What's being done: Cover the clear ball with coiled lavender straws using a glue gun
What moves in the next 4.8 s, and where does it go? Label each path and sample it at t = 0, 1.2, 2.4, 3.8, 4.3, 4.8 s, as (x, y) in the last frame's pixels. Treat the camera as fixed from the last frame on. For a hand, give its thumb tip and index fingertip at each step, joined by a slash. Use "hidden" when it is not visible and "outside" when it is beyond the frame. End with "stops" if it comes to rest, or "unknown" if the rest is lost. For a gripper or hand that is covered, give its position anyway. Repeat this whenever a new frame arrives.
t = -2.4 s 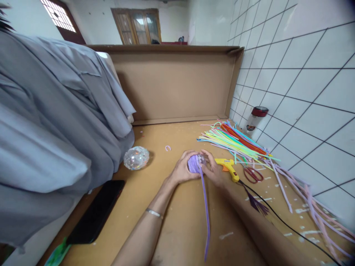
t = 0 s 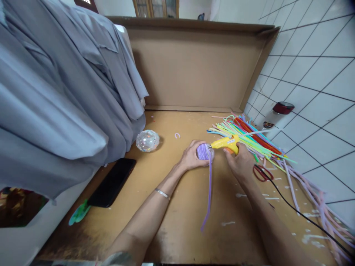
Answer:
clear ball wrapped in lavender coils: (205, 153) (201, 150) (206, 154) (199, 149) (199, 148) (204, 154)
yellow glue gun: (227, 143) (225, 140) (235, 161) (223, 151) (227, 152) (230, 143)
long lavender straw: (210, 188) (190, 183) (210, 194) (212, 170) (210, 163) (194, 116)
left hand: (209, 163)/(207, 144) (205, 153)/(198, 140) (209, 164)/(210, 146) (204, 152)/(198, 139) (203, 151)/(198, 139) (207, 156)/(203, 142)
right hand: (226, 149)/(233, 144) (223, 145)/(230, 141) (213, 155)/(209, 149) (220, 152)/(228, 150) (225, 156)/(232, 158) (228, 148)/(237, 145)

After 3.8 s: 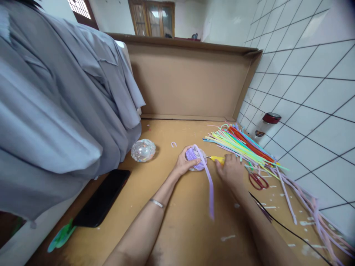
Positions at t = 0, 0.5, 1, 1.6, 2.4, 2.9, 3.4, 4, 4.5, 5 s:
clear ball wrapped in lavender coils: (196, 158) (195, 157) (201, 163) stops
yellow glue gun: (219, 160) (223, 160) (226, 151) stops
long lavender straw: (210, 180) (207, 172) (191, 126) (198, 139) (219, 163) (213, 160) (217, 156) (219, 157) (228, 159) (228, 160)
left hand: (200, 161)/(194, 148) (200, 160)/(194, 148) (204, 165)/(199, 151) (207, 169)/(203, 153) stops
right hand: (216, 160)/(224, 158) (222, 165)/(228, 166) (224, 156)/(232, 153) (222, 157)/(228, 154) (223, 157)/(228, 155) stops

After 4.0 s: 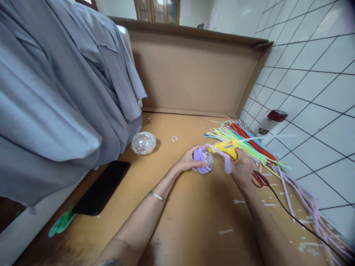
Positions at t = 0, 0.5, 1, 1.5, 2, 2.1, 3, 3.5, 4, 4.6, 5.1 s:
yellow glue gun: (226, 148) (226, 148) (226, 148) (225, 148) (226, 148) (226, 148) (226, 148) (226, 148) (226, 148) (229, 149) (227, 157)
long lavender straw: (221, 153) (230, 155) (230, 156) (225, 157) (223, 159) (227, 159) (227, 161) (231, 161) (229, 160) (225, 156) (219, 153)

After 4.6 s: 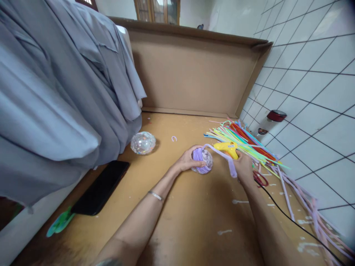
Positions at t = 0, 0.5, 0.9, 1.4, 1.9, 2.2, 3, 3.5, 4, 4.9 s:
yellow glue gun: (228, 149) (226, 157) (233, 159) stops
long lavender straw: (225, 156) (219, 153) (249, 191) (262, 183) (261, 181) (262, 183) (252, 199) (247, 202) (246, 203) (253, 190)
left hand: (206, 165)/(204, 148) (206, 165)/(203, 148) (209, 169)/(208, 151) (207, 168)/(208, 150) (207, 169)/(208, 150) (207, 167)/(208, 150) (204, 153)/(206, 151) (203, 153)/(205, 151) (204, 155)/(206, 151) (204, 151)/(205, 151)
right hand: (224, 153)/(229, 157) (224, 159)/(233, 160) (214, 158)/(212, 149) (217, 158)/(210, 155) (213, 161)/(208, 159) (211, 162)/(207, 161) (212, 163)/(206, 164) (211, 164)/(206, 164) stops

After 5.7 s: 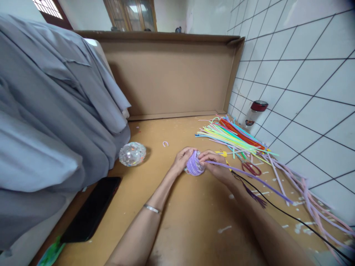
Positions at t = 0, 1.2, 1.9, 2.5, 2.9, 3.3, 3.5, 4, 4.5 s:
yellow glue gun: (223, 155) (223, 155) (223, 155) (223, 155) (223, 155) (218, 155) (218, 155) (222, 143) (216, 143)
long lavender straw: (247, 174) (247, 174) (246, 174) (248, 172) (237, 144) (232, 162) (233, 146) (233, 141) (229, 145)
left hand: (194, 150)/(197, 152) (195, 153)/(197, 152) (191, 150)/(196, 152) (192, 152)/(197, 151) (199, 167)/(195, 150) (196, 159)/(192, 148) (196, 159)/(192, 147) (195, 156)/(190, 146) (194, 154)/(192, 147)
right hand: (201, 162)/(200, 164) (200, 163)/(199, 165) (200, 163)/(199, 165) (199, 163)/(197, 164) (203, 157)/(201, 159) (216, 161)/(226, 161) (216, 162)/(226, 161) (222, 150)/(230, 147) (216, 151)/(221, 149)

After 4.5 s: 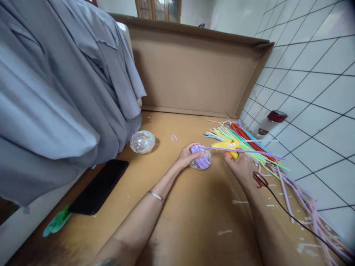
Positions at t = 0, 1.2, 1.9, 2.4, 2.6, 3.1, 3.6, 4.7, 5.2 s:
yellow glue gun: (227, 146) (226, 146) (226, 147) (227, 146) (227, 146) (227, 147) (227, 155) (235, 160) (235, 160)
long lavender straw: (241, 151) (245, 153) (248, 152) (249, 152) (248, 152) (248, 154) (248, 157) (258, 181) (263, 181)
left hand: (204, 153)/(201, 146) (207, 157)/(204, 147) (208, 158)/(204, 147) (208, 158)/(205, 147) (208, 159)/(205, 148) (208, 159)/(205, 148) (207, 159)/(204, 147) (209, 163)/(206, 148) (208, 162)/(206, 149)
right hand: (226, 154)/(231, 153) (225, 155)/(229, 155) (226, 155)/(230, 151) (227, 154)/(231, 153) (227, 154)/(230, 154) (226, 156)/(229, 157) (228, 159)/(234, 161) (214, 158)/(211, 157) (214, 160)/(214, 160)

